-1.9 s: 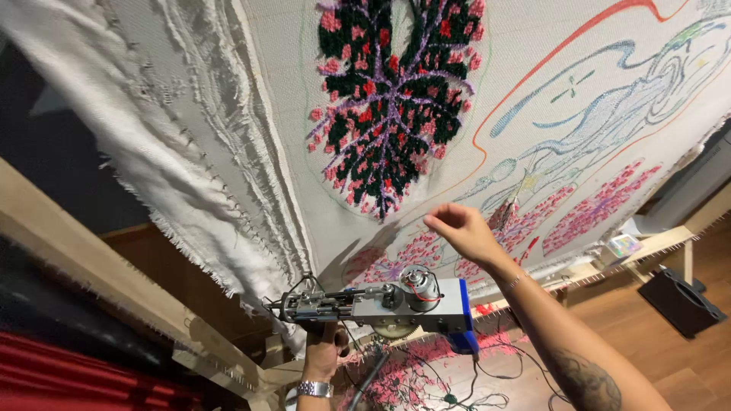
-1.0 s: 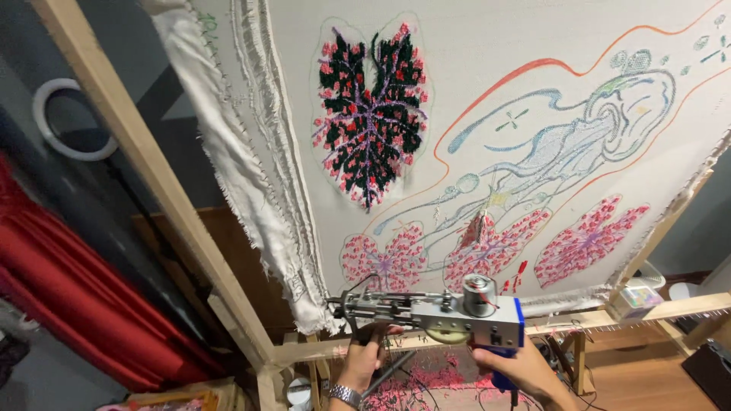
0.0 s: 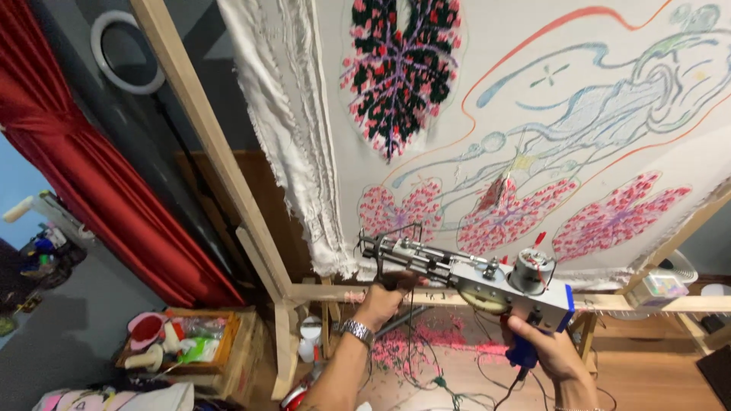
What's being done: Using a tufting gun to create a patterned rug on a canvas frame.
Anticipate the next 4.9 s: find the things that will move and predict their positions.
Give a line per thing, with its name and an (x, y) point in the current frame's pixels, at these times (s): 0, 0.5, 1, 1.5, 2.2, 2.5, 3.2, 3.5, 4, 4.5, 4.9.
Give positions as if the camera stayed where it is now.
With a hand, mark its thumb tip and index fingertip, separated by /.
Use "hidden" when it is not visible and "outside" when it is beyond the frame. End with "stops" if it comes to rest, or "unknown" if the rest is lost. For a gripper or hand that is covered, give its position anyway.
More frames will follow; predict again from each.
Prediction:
silver and blue tufting gun: (482, 283) (486, 285) (487, 288) (482, 288) (482, 289) (482, 289) (481, 291) (480, 290) (450, 278) (435, 274) (432, 277)
left hand: (414, 281)/(421, 280) (423, 286)/(428, 284) (425, 280)/(431, 283) (425, 281)/(429, 285) (425, 284)/(431, 288) (425, 283)/(431, 287) (423, 286)/(429, 289) (422, 285)/(428, 289) (399, 270)/(405, 275) (387, 267)/(388, 266) (387, 267)/(386, 271)
right hand: (513, 323)/(513, 323) (517, 322)/(518, 318) (515, 328)/(517, 325) (514, 327)/(515, 328) (513, 328)/(515, 329) (514, 327)/(515, 328) (512, 330)/(514, 330) (512, 326)/(513, 330) (473, 320)/(480, 322) (454, 316)/(457, 315) (450, 321)/(452, 311)

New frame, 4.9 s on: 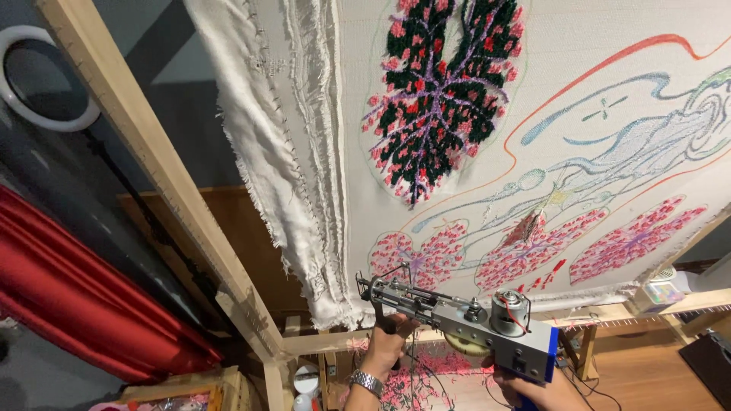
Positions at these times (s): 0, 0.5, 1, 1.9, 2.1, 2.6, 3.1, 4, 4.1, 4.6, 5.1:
silver and blue tufting gun: (468, 329) (472, 329) (478, 332) (520, 269) (533, 222) (532, 159) (513, 157) (473, 146) (474, 146) (480, 141) (498, 140)
left hand: (415, 320)/(411, 323) (420, 323)/(414, 328) (425, 325)/(425, 332) (449, 258)/(446, 249) (458, 210)/(457, 204) (451, 161)/(454, 156) (451, 163)/(451, 159) (426, 137)/(434, 145) (426, 135)/(434, 143) (428, 123)/(436, 132) (434, 126)/(438, 136)
right hand: (502, 382)/(498, 366) (508, 388)/(502, 367) (515, 391)/(507, 370) (547, 341)/(544, 322) (550, 297)/(544, 276) (526, 233)/(526, 216) (510, 227)/(509, 212) (462, 208)/(464, 199) (463, 208)/(466, 200) (471, 200)/(474, 192) (487, 202)/(487, 186)

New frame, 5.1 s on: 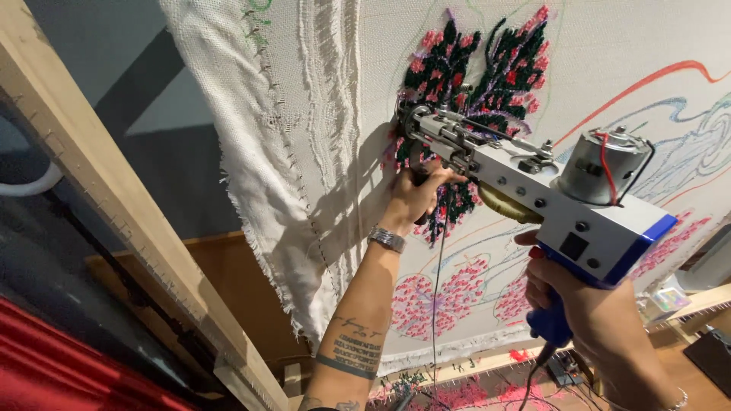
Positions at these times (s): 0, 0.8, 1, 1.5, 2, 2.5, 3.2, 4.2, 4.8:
silver and blue tufting gun: (523, 186) (562, 206) (551, 205) (507, 193) (478, 187) (486, 178) (560, 204) (494, 189) (473, 182)
left hand: (443, 167)/(446, 176) (469, 211)/(474, 216) (466, 216)/(470, 219) (452, 190)/(452, 193) (427, 178)/(410, 195) (433, 171)/(428, 172) (471, 202)/(477, 202) (451, 189)/(449, 190) (431, 174)/(416, 189)
right hand: (530, 263)/(525, 242) (578, 293)/(565, 270) (569, 291)/(554, 266) (521, 271)/(516, 251) (491, 260)/(491, 247) (492, 253)/(493, 240) (569, 290)/(556, 262) (520, 270)/(512, 249) (497, 260)/(494, 248)

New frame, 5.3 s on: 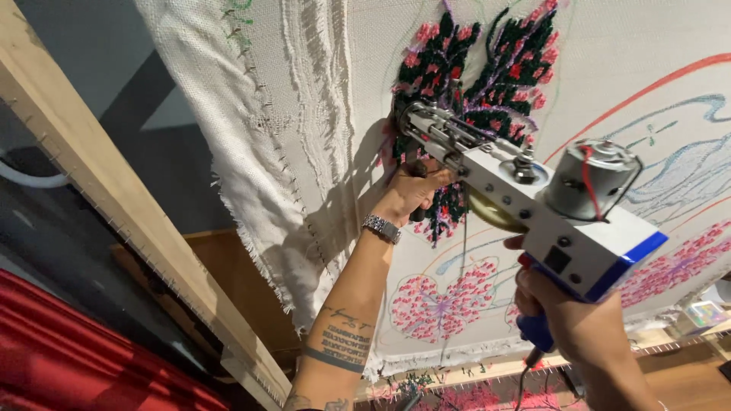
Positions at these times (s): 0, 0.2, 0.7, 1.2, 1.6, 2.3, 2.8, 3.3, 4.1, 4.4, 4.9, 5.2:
silver and blue tufting gun: (512, 192) (551, 199) (610, 231) (633, 246) (607, 249) (563, 223) (511, 198) (489, 187) (578, 220) (572, 215) (555, 200) (531, 187)
left hand: (449, 175)/(444, 183) (462, 190)/(465, 188) (487, 210)/(494, 205) (379, 143)/(374, 133) (395, 170)/(391, 177) (485, 219)/(482, 214) (463, 188)/(461, 187) (442, 174)/(442, 173) (476, 218)/(482, 210) (480, 225)/(484, 222) (475, 226)/(471, 225) (467, 213)/(468, 210)
right hand: (520, 276)/(517, 250) (561, 290)/(549, 252) (621, 328)/(598, 281) (644, 354)/(622, 299) (621, 353)/(601, 303) (578, 322)/(567, 281) (535, 279)/(530, 257) (512, 267)/(509, 257) (602, 312)/(598, 274) (607, 317)/(591, 270) (587, 305)/(567, 253) (563, 284)/(549, 242)

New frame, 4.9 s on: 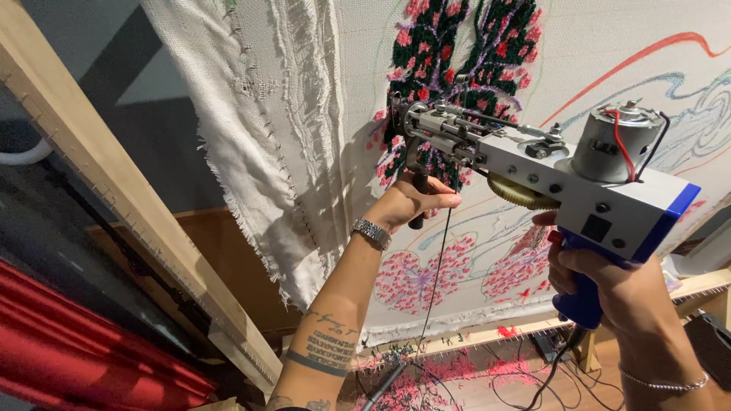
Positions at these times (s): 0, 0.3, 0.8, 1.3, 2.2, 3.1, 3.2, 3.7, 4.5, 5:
silver and blue tufting gun: (532, 171) (510, 160) (466, 167) (492, 163) (547, 179) (480, 164) (480, 162) (485, 160) (574, 194) (545, 186)
left hand: (458, 201)/(453, 201) (450, 188)/(451, 186) (432, 164)/(429, 164) (437, 162)/(438, 155) (469, 204)/(474, 201) (441, 160)/(443, 162) (437, 159)/(438, 158) (432, 155)/(436, 147) (477, 186)/(484, 180) (465, 200)/(467, 199)
right hand: (561, 265)/(543, 220) (540, 248)/(527, 210) (486, 248)/(483, 229) (503, 247)/(498, 216) (573, 275)/(560, 238) (500, 250)/(496, 231) (498, 250)/(494, 231) (497, 243)/(494, 223) (590, 286)/(572, 242) (568, 278)/(551, 237)

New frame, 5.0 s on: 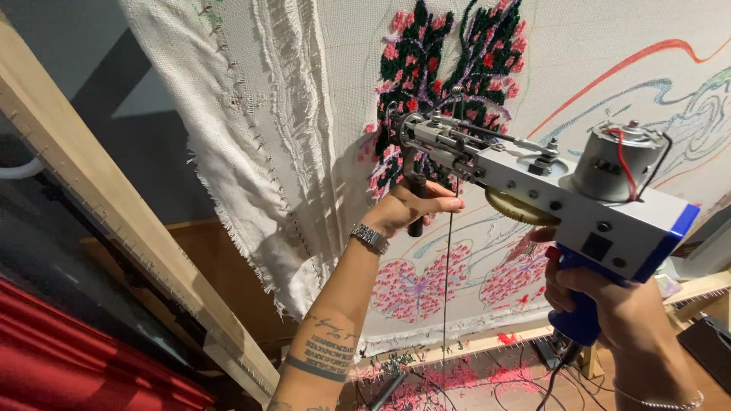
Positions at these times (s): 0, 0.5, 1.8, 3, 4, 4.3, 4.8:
silver and blue tufting gun: (532, 188) (490, 175) (509, 190) (603, 245) (615, 271) (615, 273) (587, 284)
left hand: (455, 203)/(458, 202) (443, 178)/(448, 175) (438, 178)/(447, 171) (378, 115)/(367, 109) (374, 114)/(371, 106) (359, 111)/(360, 108) (378, 138)/(368, 117)
right hand: (557, 280)/(540, 239) (509, 262)/(507, 231) (518, 272)/(512, 245) (612, 344)/(592, 304) (624, 368)/(609, 324) (622, 371)/(608, 328) (622, 402)/(615, 373)

